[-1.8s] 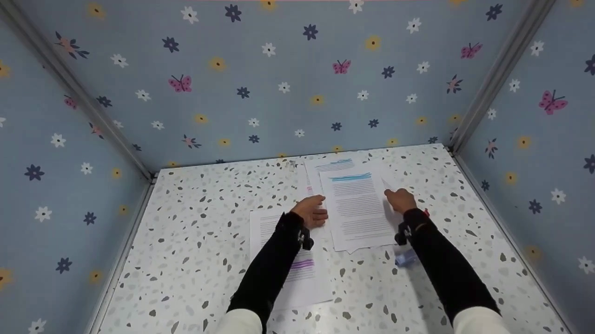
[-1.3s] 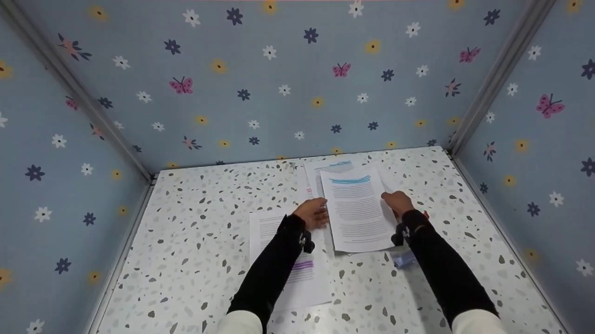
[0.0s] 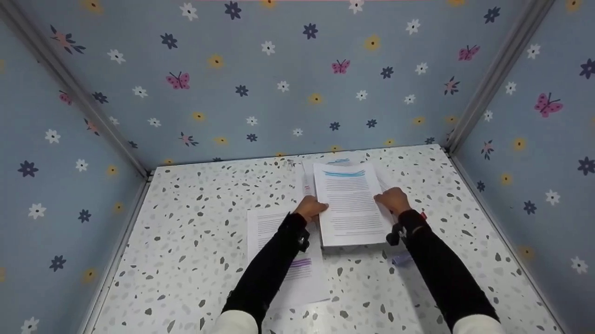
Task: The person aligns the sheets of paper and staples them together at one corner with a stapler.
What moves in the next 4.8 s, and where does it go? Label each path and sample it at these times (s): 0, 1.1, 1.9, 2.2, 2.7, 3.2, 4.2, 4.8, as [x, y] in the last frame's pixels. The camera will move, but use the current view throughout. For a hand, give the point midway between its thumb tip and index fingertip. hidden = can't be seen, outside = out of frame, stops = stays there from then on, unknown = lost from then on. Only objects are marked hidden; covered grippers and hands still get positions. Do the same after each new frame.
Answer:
printed sheet with blue highlight at top: [351, 202] [309, 202] [285, 221] [284, 228] [281, 238] [279, 248] [279, 254] [281, 255]
left hand: [320, 201] [277, 199] [253, 219] [248, 232] [243, 242] [241, 250] [241, 256] [242, 258]
right hand: [373, 192] [333, 193] [314, 210] [311, 218] [306, 229] [305, 238] [308, 245] [309, 244]

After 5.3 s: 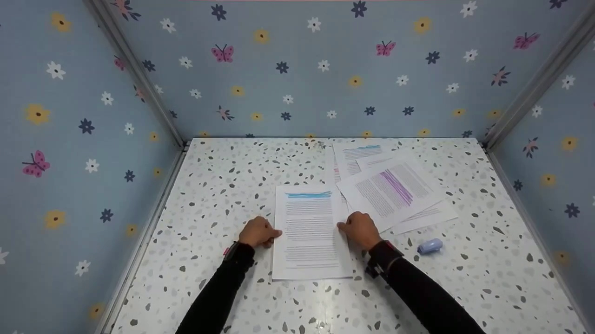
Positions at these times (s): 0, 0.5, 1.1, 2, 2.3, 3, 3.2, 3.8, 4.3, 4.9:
left hand: [270, 232] [270, 232] [270, 232] [266, 215] [266, 214] [263, 213] [258, 208] [265, 197] [264, 201] [264, 203]
right hand: [336, 224] [336, 224] [339, 224] [341, 218] [340, 217] [338, 215] [343, 201] [377, 179] [378, 186] [384, 189]

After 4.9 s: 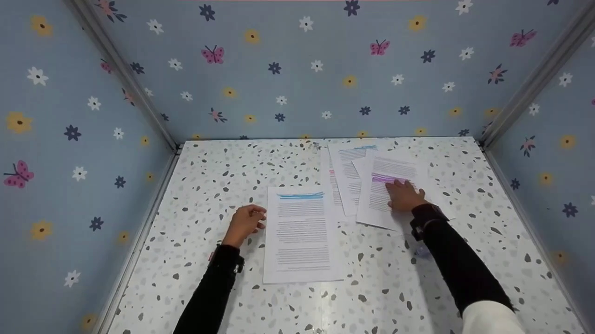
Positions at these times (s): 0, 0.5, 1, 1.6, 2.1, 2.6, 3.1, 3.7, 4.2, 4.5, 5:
printed sheet with purple highlight: [392, 188] [389, 191] [386, 193] [387, 194] [388, 194] [385, 194] [373, 197] [372, 190] [342, 188] [335, 192] [316, 195]
left hand: [258, 208] [261, 206] [288, 196] [343, 174] [348, 183] [354, 186] [343, 191] [344, 185] [319, 185] [311, 188] [291, 192]
right hand: [380, 190] [379, 191] [379, 186] [417, 176] [418, 187] [404, 186] [391, 193] [389, 186] [361, 183] [354, 188] [335, 190]

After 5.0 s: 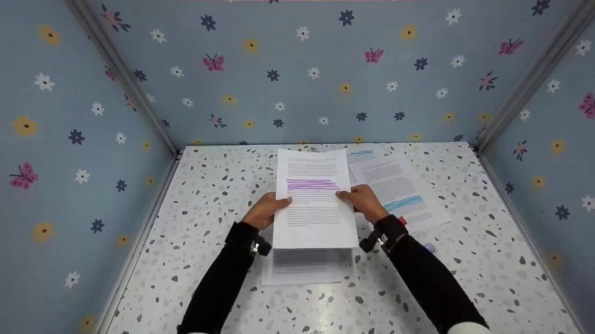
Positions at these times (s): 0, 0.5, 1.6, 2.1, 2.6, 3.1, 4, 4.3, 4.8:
printed sheet with purple highlight: [313, 198] [299, 208] [295, 226] [296, 227] [298, 229] [299, 233] stops
left hand: [288, 195] [274, 206] [261, 221] [260, 224] [260, 226] [260, 230] stops
right hand: [331, 193] [317, 204] [320, 221] [322, 219] [324, 220] [325, 223] stops

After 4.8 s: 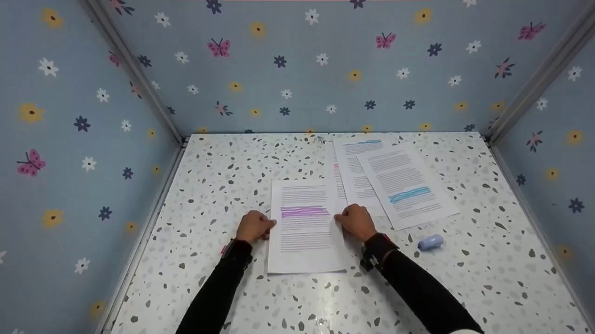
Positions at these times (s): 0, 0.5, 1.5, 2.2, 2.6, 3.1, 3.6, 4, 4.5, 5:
left hand: [266, 221] [265, 223] [265, 222] [262, 216] [260, 205] [261, 204] [261, 203] [261, 203] [258, 203] [256, 196]
right hand: [332, 216] [333, 218] [333, 218] [337, 210] [338, 208] [337, 212] [337, 211] [337, 211] [340, 202] [388, 164]

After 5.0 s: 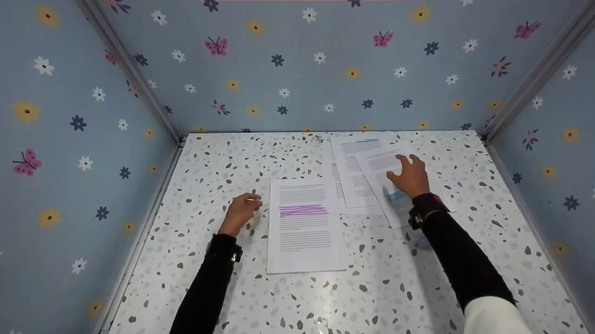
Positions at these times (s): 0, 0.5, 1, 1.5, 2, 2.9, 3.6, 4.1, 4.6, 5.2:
printed sheet with blue highlight in lower half: [402, 182] [400, 182] [390, 181] [382, 184] [378, 192] [379, 193] [377, 194] [376, 195] [375, 196] [375, 186]
left hand: [254, 195] [258, 193] [262, 194] [264, 196] [276, 195] [340, 175] [343, 179] [349, 187] [346, 194] [348, 186]
right hand: [385, 162] [392, 180] [386, 180] [377, 184] [374, 193] [409, 185] [406, 184] [394, 186] [391, 192] [396, 182]

